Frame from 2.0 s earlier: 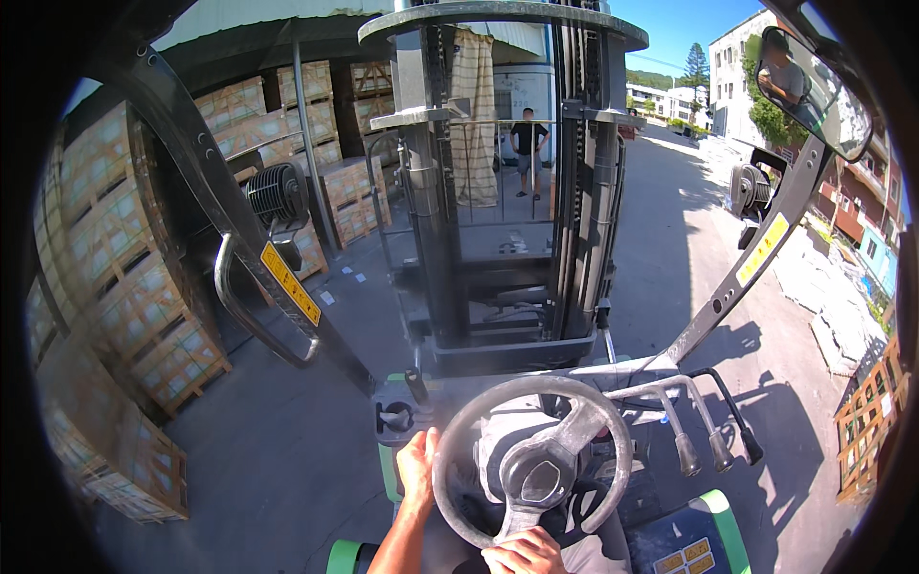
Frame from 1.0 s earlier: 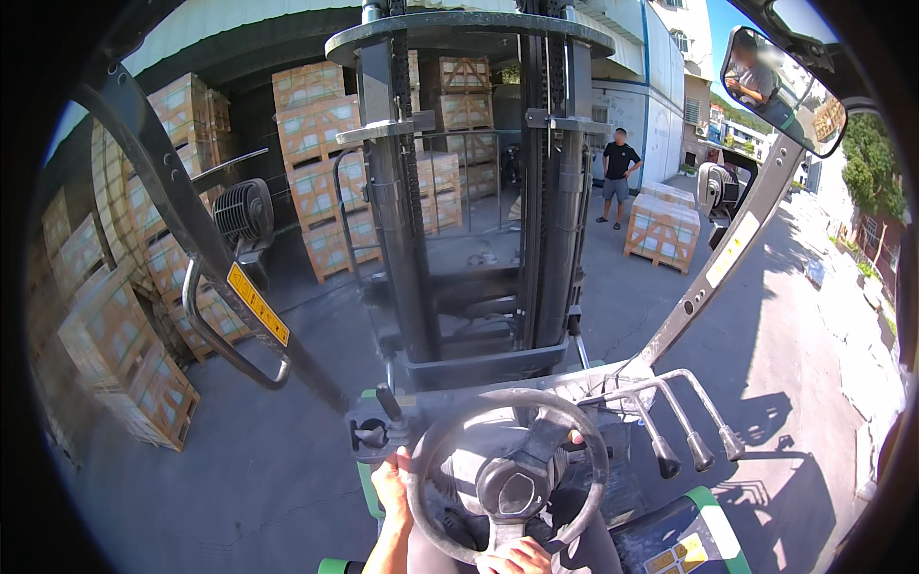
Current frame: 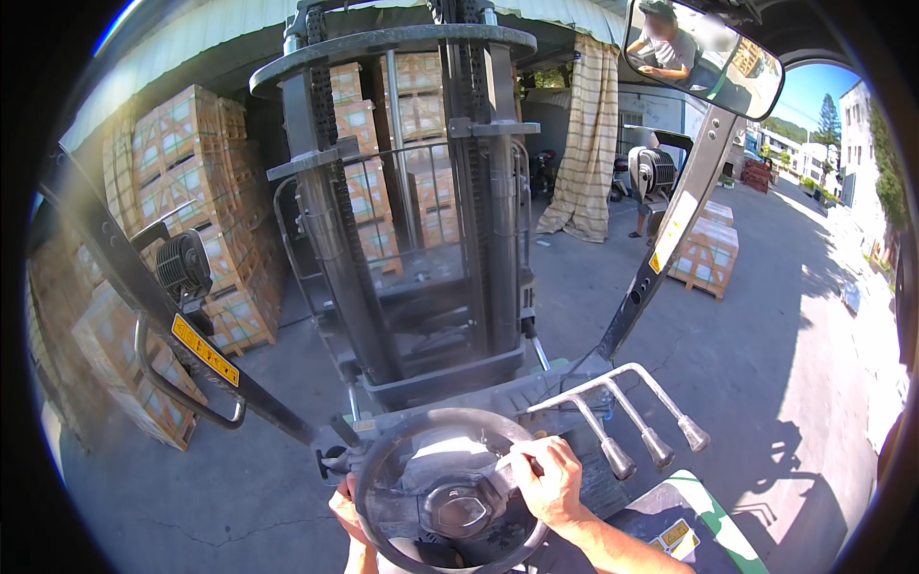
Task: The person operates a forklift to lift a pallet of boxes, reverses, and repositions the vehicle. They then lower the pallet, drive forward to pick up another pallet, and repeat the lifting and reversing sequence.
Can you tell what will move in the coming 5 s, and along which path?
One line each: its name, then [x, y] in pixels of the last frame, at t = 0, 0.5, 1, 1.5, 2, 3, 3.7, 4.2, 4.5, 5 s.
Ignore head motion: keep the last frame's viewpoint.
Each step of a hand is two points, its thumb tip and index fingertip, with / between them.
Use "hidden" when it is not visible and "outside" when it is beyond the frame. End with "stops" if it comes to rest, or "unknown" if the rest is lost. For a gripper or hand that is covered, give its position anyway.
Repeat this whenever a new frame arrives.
black steering wheel: [454, 495] [474, 492] [474, 492] [489, 481] [487, 474] [500, 462] [500, 462] [478, 484] [490, 487] [512, 440]
first black-handled hydraulic lever: [617, 459] [619, 448] [630, 455] [639, 417] [639, 417] [642, 422] [640, 391] stops
left hand: [352, 475]/[369, 489] [362, 476]/[375, 495] [367, 474]/[379, 491] [376, 470]/[385, 483] [377, 465]/[387, 478] [390, 456]/[397, 477] [390, 456]/[395, 472] [371, 453]/[389, 475] [370, 460]/[388, 473] [390, 571]/[386, 573]
right hand: [515, 458]/[519, 454] [619, 442]/[623, 428] [626, 455]/[628, 440] [542, 545]/[546, 542] [412, 437]/[425, 437] [632, 445]/[632, 433] [632, 426]/[633, 409] [524, 557]/[506, 546] [426, 530]/[413, 511] [433, 454]/[429, 445]

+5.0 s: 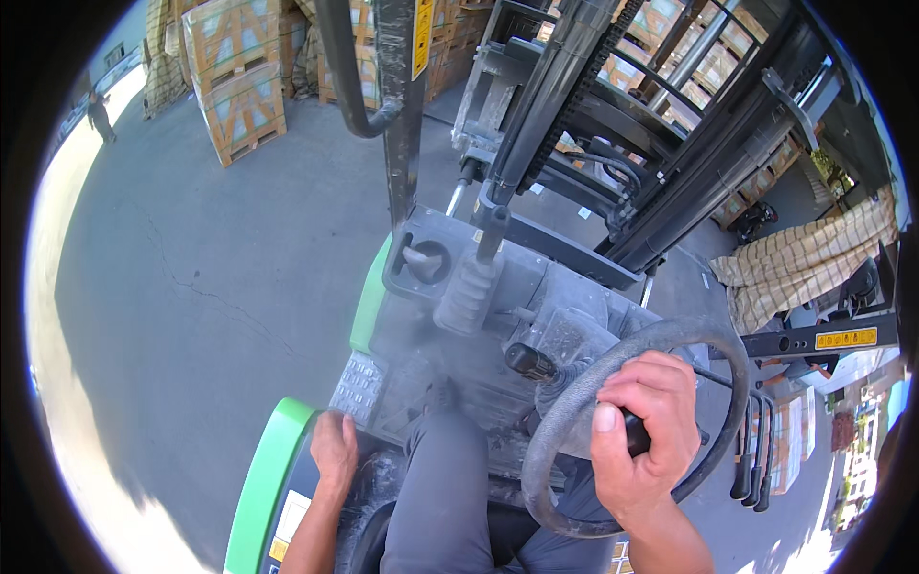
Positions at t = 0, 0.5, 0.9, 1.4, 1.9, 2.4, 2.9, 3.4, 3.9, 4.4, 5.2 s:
black steering wheel: [636, 428] [679, 432] [727, 407] [746, 391] [691, 394] [743, 386] [735, 376] [674, 415] [610, 425] [541, 392] [544, 392]
left hand: [346, 420]/[339, 417] [324, 485]/[302, 464] [328, 480]/[309, 465] [332, 487]/[314, 472] [333, 487]/[315, 472] [331, 483]/[313, 469] [330, 477]/[310, 462] [327, 476]/[307, 459] [303, 460]/[286, 446] [437, 321]/[442, 315] [461, 292]/[449, 314]
right hand: [598, 405]/[612, 394] [750, 361]/[731, 369] [793, 332]/[778, 343] [760, 404]/[749, 417] [635, 491]/[645, 477] [795, 335]/[789, 340] [779, 328]/[771, 333] [738, 337]/[727, 347] [554, 399]/[578, 387] [535, 538]/[558, 528] [562, 534]/[578, 530]

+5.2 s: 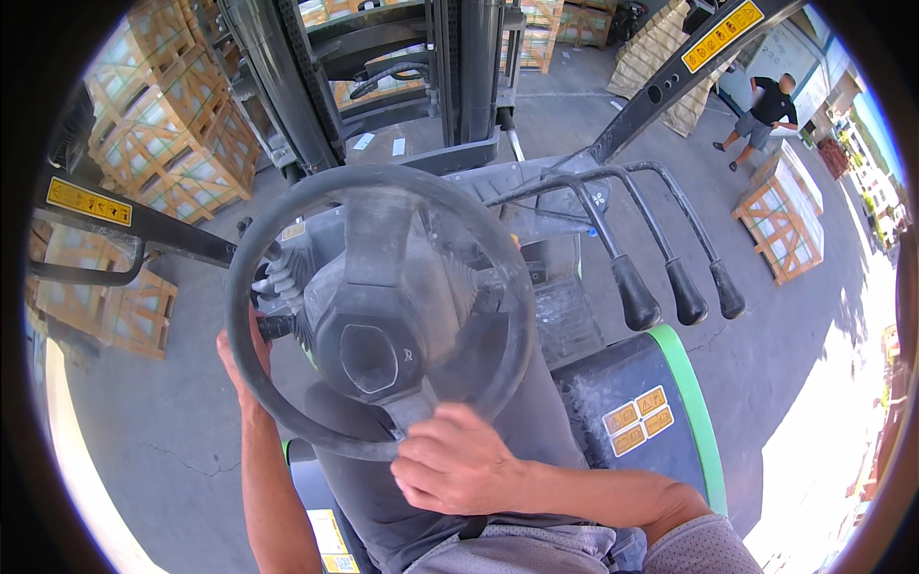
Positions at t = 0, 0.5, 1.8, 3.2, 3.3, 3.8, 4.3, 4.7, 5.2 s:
black steering wheel: [379, 323] [384, 316] [399, 258] [447, 204] stops
second black-handled hydraulic lever: [686, 293] [686, 293] [686, 293] [652, 181] [652, 180] [648, 183] [641, 193] [639, 210] [637, 217]
left hand: [245, 302]/[260, 319] [245, 295]/[266, 312] [267, 252]/[280, 267] [326, 209]/[335, 227] [327, 208]/[335, 228] [328, 207]/[337, 227] [328, 213]/[337, 229] [329, 229]/[341, 245] [319, 235]/[336, 243]
right hand: [398, 466]/[400, 459] [267, 420]/[260, 400] [353, 375]/[345, 332] [636, 169]/[640, 162] [635, 171]/[641, 163] [626, 171]/[634, 166] [621, 182]/[631, 173] [621, 201]/[628, 193] [622, 210]/[630, 200]

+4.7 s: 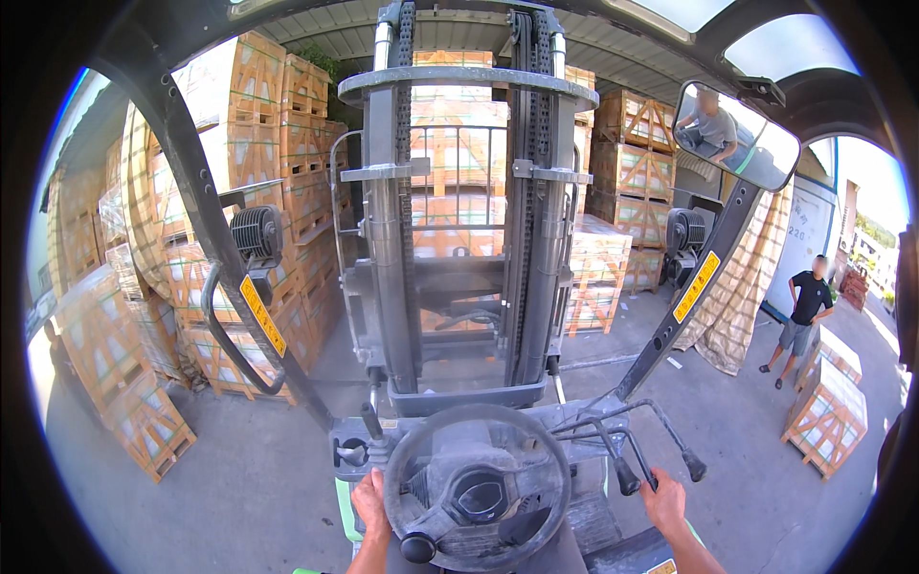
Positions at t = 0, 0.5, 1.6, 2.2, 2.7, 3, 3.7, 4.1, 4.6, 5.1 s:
second black-handled hydraulic lever: [658, 491] [654, 497] [656, 495] [653, 494] [654, 493] [654, 494] [654, 493] [653, 493] [655, 491] [663, 459]
right hand: [642, 484]/[652, 474] [642, 492]/[652, 480] [643, 491]/[652, 481] [642, 492]/[652, 482] [642, 493]/[651, 482] [642, 493]/[651, 482] [642, 493]/[652, 482] [642, 492]/[652, 482] [643, 488]/[653, 480] [650, 454]/[661, 442]

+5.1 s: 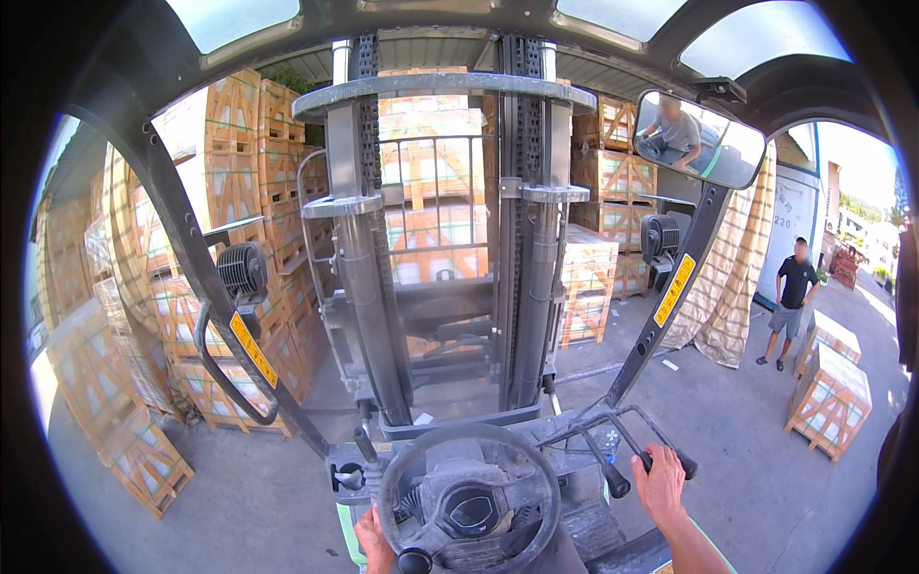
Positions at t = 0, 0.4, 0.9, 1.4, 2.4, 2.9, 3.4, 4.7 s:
second black-handled hydraulic lever: [650, 466] [651, 474] [651, 474] [651, 474] [647, 496] [646, 501] [645, 504] [622, 500]
pallet of boxes in wooden crates: [432, 162] [432, 162] [432, 162] [432, 162] [432, 162] [432, 162] [432, 181] [432, 191]
right hand: [638, 463]/[649, 450] [494, 522]/[499, 505] [602, 475]/[607, 461] [660, 448]/[670, 436] [630, 496]/[641, 491] [629, 503]/[641, 498] [628, 508]/[640, 501] [494, 539]/[501, 519]

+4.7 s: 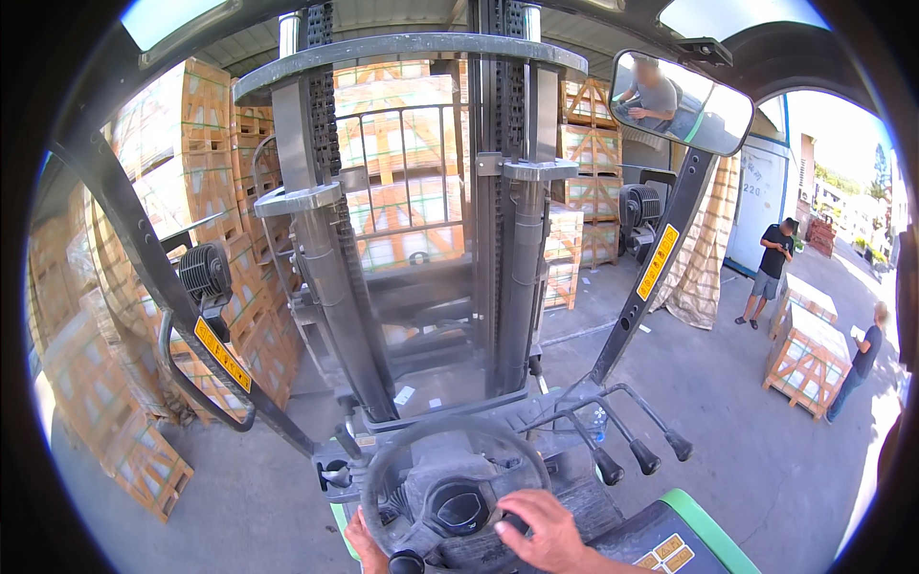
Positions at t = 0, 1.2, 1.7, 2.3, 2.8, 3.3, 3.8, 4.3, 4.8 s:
black steering wheel: [457, 499] [446, 504] [437, 511] [419, 521] [398, 525] [377, 531] [349, 525] [318, 511] [288, 505]
pallet of boxes in wooden crates: [399, 169] [397, 170] [388, 175] [369, 179] [341, 186] [356, 178] [336, 179] [346, 174] [317, 178]
left hand: [362, 510]/[374, 519] [345, 512]/[360, 523] [341, 513]/[353, 524] [331, 511]/[345, 522] [316, 510]/[331, 522] [297, 507]/[310, 521] [285, 499]/[300, 514] [269, 479]/[277, 491] [252, 471]/[261, 486]
right hand: [499, 526]/[504, 505] [398, 436]/[403, 428] outside [441, 456]/[447, 450] [298, 472]/[297, 463] outside/[287, 570] outside [268, 573]/[268, 570] [234, 555]/[231, 549]

